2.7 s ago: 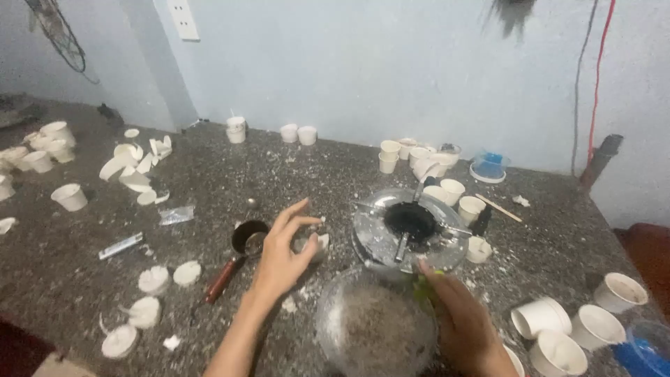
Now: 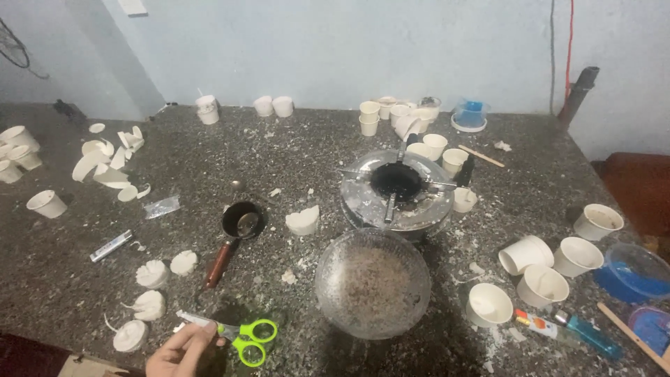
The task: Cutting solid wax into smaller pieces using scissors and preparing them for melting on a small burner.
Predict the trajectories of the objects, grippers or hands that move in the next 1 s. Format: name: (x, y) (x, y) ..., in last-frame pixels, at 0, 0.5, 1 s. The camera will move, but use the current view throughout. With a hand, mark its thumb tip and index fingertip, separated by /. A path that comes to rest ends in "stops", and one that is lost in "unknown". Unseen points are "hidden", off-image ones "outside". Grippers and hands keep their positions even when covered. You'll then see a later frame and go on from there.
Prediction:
green-handled scissors: (237, 334) (232, 334) (273, 322)
left hand: (214, 325)/(216, 331) (211, 322)/(218, 335) (265, 303)/(267, 309)

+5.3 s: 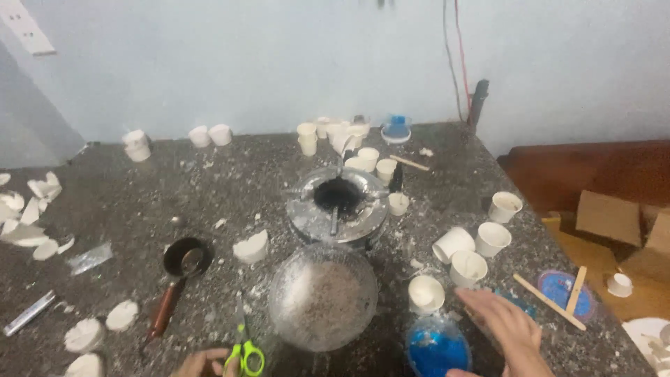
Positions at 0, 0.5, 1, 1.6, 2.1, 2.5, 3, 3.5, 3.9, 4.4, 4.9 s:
green-handled scissors: (244, 340) (232, 340) (260, 340) (316, 339) (366, 359) (411, 376) (419, 365) (422, 353) (423, 351) (392, 342) (406, 366)
large clear plastic cup of blue wax: (438, 351) (438, 351) (436, 350) (432, 348) (424, 338) (425, 338) (426, 336) (424, 325) stops
left hand: (229, 367)/(225, 349) (235, 354)/(232, 351) unknown
right hand: (440, 371)/(456, 288) (470, 368)/(459, 306) (443, 324)/(448, 307) outside/(438, 316) (425, 367)/(432, 303) outside/(433, 302) outside/(433, 300) (412, 365)/(434, 292) (419, 362)/(444, 285) (417, 358)/(441, 285) (416, 361)/(433, 284)

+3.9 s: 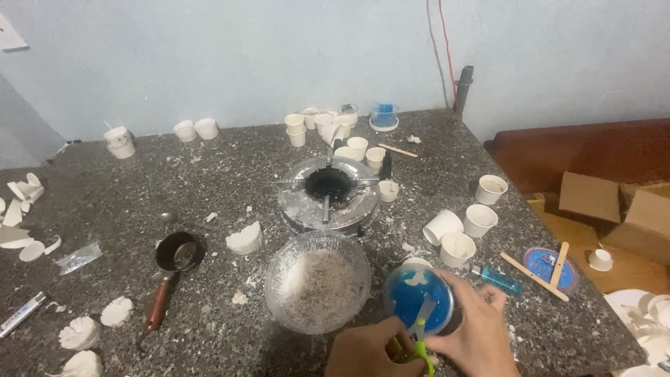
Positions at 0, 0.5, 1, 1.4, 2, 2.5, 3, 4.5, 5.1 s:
green-handled scissors: (419, 333) (388, 326) (403, 348) (407, 338) (402, 322) (372, 366) (377, 369) (379, 370) (384, 355)
large clear plastic cup of blue wax: (420, 301) (422, 301) (421, 305) (423, 306) (422, 300) (419, 313) (417, 328) stops
left hand: (423, 360)/(404, 360) (404, 364)/(375, 356) (405, 375)/(393, 359) (414, 360)/(405, 363) (401, 346)/(388, 342) outside/(361, 369) outside outside/(364, 367) (377, 376)/(375, 357)
right hand: (414, 345)/(437, 270) (413, 341)/(434, 270) (412, 344)/(426, 269) (414, 350)/(425, 268) (414, 341)/(434, 269) (417, 356)/(424, 280) (412, 363)/(411, 294) (424, 364)/(425, 291) (414, 357)/(417, 291)

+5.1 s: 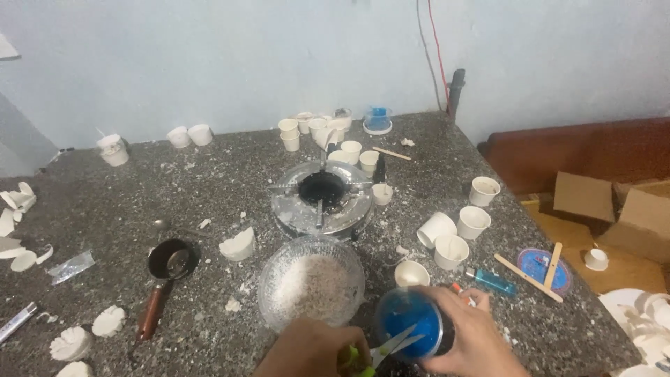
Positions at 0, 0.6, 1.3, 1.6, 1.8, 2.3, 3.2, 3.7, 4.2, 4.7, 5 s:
green-handled scissors: (375, 358) (345, 310) (236, 226) (201, 235) (204, 239) (367, 301) (225, 254) (229, 262) (226, 264) (221, 261) (225, 255)
large clear plastic cup of blue wax: (410, 325) (414, 304) (387, 310) (398, 312) (390, 309) (401, 308) (385, 322) (377, 315) stops
left hand: outside/(366, 360) (342, 333)/(341, 317) (242, 253)/(237, 238) (210, 251)/(202, 242) (213, 261)/(205, 247) (363, 320)/(357, 304) (236, 272)/(225, 260) (237, 278)/(226, 273) (227, 282)/(222, 274) (229, 276)/(219, 273) (235, 270)/(223, 267)
right hand: (405, 359)/(408, 292) (412, 343)/(429, 273) (399, 334)/(407, 283) (414, 284)/(420, 288) (406, 324)/(412, 285) (402, 340)/(420, 278) (386, 365)/(402, 288) (396, 354)/(414, 280) unknown

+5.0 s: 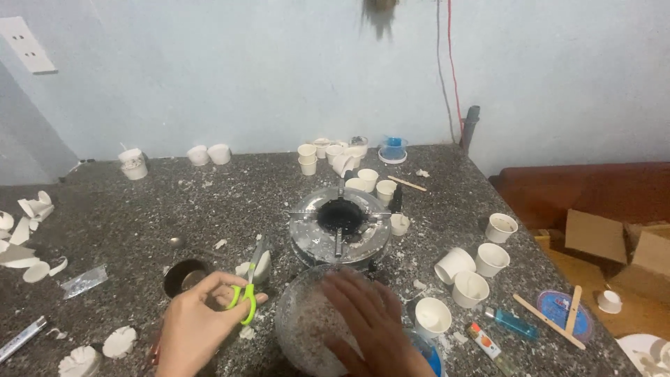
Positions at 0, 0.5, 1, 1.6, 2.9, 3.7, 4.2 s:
green-handled scissors: (250, 283) (255, 277) (247, 262) (195, 273) (247, 245) (249, 244) (252, 245)
left hand: (259, 298)/(247, 294) (260, 295)/(251, 285) (247, 279)/(244, 273) (199, 292)/(194, 285) (243, 268)/(242, 251) (250, 266)/(245, 251) (254, 259)/(245, 251)
right hand: (324, 338)/(324, 288) (354, 299)/(355, 255) (364, 278)/(361, 240) (426, 222)/(424, 188) (357, 249)/(358, 220) (396, 240)/(389, 208) (402, 243)/(397, 207)

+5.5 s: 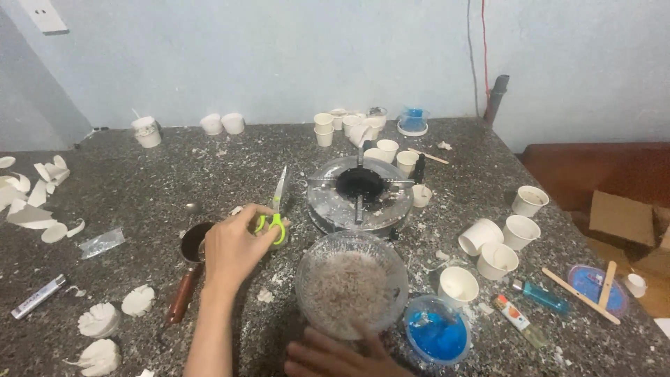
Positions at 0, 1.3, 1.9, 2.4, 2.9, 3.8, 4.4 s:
green-handled scissors: (276, 210) (277, 212) (277, 210) (278, 210) (277, 210) (291, 217) (319, 230)
left hand: (284, 224)/(272, 217) (286, 226)/(274, 217) (278, 231)/(272, 219) (282, 224)/(273, 214) (286, 224)/(272, 215) (296, 233)/(286, 220) (313, 254)/(314, 239)
right hand: outside/(290, 360) (408, 356)/(424, 257) unknown

